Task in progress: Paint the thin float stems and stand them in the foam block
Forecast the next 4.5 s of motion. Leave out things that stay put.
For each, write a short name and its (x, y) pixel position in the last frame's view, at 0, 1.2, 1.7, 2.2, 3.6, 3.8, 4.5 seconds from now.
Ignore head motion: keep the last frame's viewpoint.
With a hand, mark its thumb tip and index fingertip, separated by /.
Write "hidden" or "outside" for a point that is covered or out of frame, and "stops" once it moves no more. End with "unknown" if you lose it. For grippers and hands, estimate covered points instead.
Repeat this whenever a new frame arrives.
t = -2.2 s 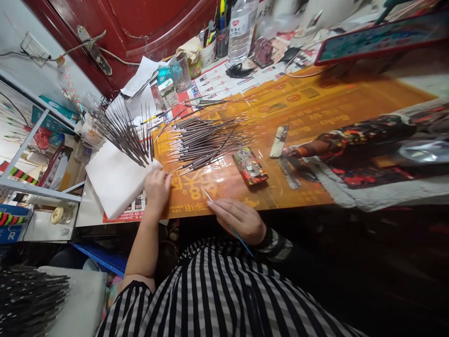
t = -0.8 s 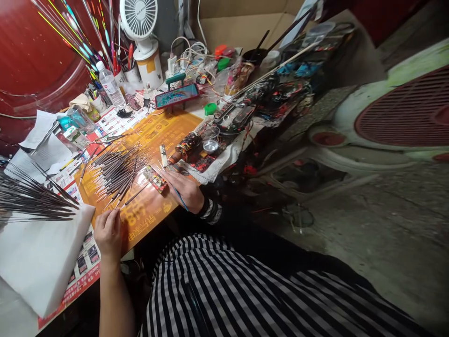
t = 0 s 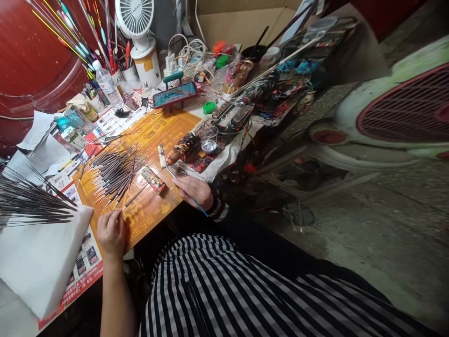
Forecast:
thin blue-handled paintbrush: (187, 194) (174, 208) (172, 208) (172, 207) (172, 217) (157, 234) (154, 236)
right hand: (181, 190)/(172, 182) (169, 207)/(159, 199) (167, 205)/(157, 198) (166, 204)/(156, 197) (164, 213)/(154, 207) (152, 230)/(138, 227) (150, 232)/(136, 229)

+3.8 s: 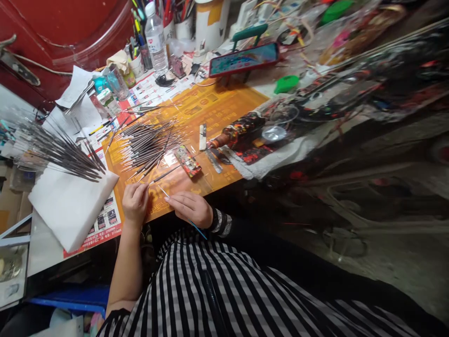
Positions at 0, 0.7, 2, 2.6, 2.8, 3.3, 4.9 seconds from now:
thin dark float stem: (166, 174) (165, 176) (165, 176) (165, 176) (166, 176) (135, 180) (104, 171)
left hand: (147, 189)/(150, 184) (148, 190)/(150, 187) (148, 191)/(150, 187) (148, 191)/(150, 187) (148, 190)/(150, 187) (122, 196)/(122, 191) (105, 190)/(107, 192)
right hand: (175, 206)/(164, 199) (171, 208)/(159, 201) (172, 207)/(159, 200) (172, 207)/(160, 200) (172, 208)/(160, 201) (174, 213)/(163, 208) (174, 213)/(162, 211)

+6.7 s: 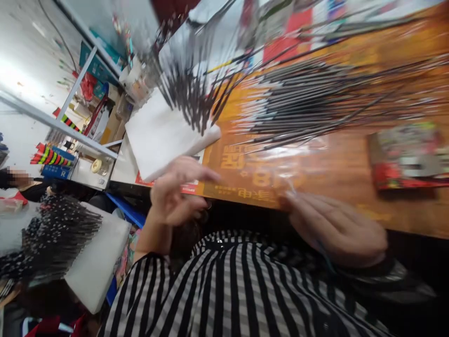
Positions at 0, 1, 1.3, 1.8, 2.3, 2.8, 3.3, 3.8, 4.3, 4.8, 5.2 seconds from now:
thin blue-handled paintbrush: (310, 227) (331, 215) (380, 219) (435, 221) (439, 222) (432, 218) outside outside outside outside outside
white foam block with stems: (165, 136) (154, 129) (157, 125) stops
thin dark float stem: hidden hidden hidden hidden hidden (279, 113) (335, 134) (327, 132) (331, 131) (328, 132) (328, 133)
left hand: (201, 191)/(203, 170) (178, 157)/(163, 150) (208, 145)/(197, 139) (308, 119)/(298, 119) (283, 114)/(276, 111) (247, 116)/(247, 118) (285, 141)/(288, 140) (272, 142)/(289, 133) (272, 142)/(282, 137) stops
right hand: (285, 206)/(287, 192) (305, 200)/(310, 186) (341, 199)/(355, 178) (384, 197)/(386, 174) (389, 200)/(396, 178) (384, 199)/(393, 177) outside outside outside outside outside

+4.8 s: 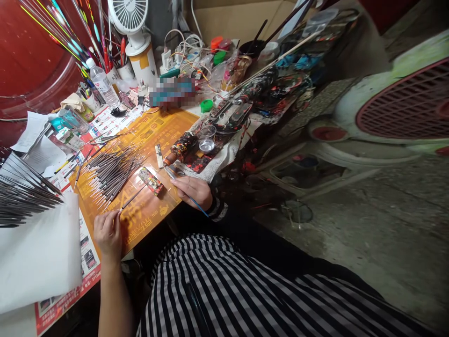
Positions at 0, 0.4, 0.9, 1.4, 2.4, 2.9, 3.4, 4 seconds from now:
thin blue-handled paintbrush: (187, 194) (185, 193) (185, 194) (172, 210) stops
right hand: (178, 190)/(169, 182) (178, 191)/(169, 181) (178, 191)/(167, 182) (165, 208)/(157, 201) stops

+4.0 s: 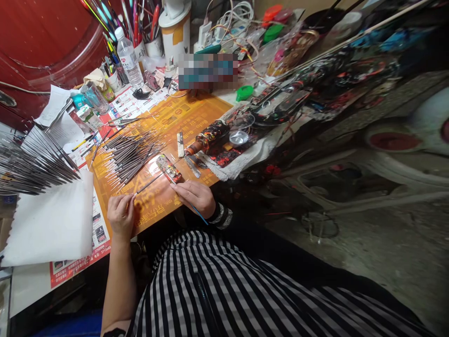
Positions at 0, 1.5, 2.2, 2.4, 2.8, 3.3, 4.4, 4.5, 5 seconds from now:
thin blue-handled paintbrush: (186, 198) (186, 199) (161, 223) stops
right hand: (179, 194)/(171, 186) (179, 195)/(170, 189) (157, 220)/(146, 216) stops

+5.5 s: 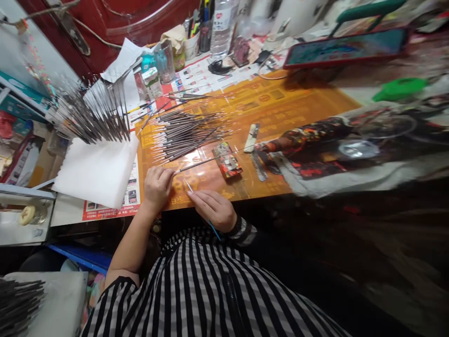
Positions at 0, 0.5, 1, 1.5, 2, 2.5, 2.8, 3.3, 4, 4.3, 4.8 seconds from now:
thin blue-handled paintbrush: (202, 209) (204, 214) (203, 212) (205, 212) (206, 213) (241, 213) (269, 200) (261, 173) (259, 169) (261, 168) (287, 184)
thin dark float stem: (194, 165) (124, 123) (126, 124) (125, 122) hidden hidden hidden hidden hidden hidden hidden
thin dark float stem: hidden hidden hidden hidden hidden (179, 151) (181, 149) (194, 160) stops
left hand: (175, 174)/(175, 174) (126, 148)/(127, 150) (128, 150)/(128, 153) (125, 148)/(125, 152) (134, 156)/(133, 157) (166, 161)/(167, 163) (163, 162)/(164, 163) (173, 168)/(176, 165) stops
right hand: (196, 204)/(187, 194) (196, 205)/(187, 198) (196, 205)/(189, 196) (197, 204)/(189, 196) (196, 204)/(192, 196) (225, 200)/(222, 190) (252, 190)/(255, 175) (252, 166)/(252, 144) (255, 163)/(254, 139) (255, 162)/(258, 139) (270, 174)/(273, 157)

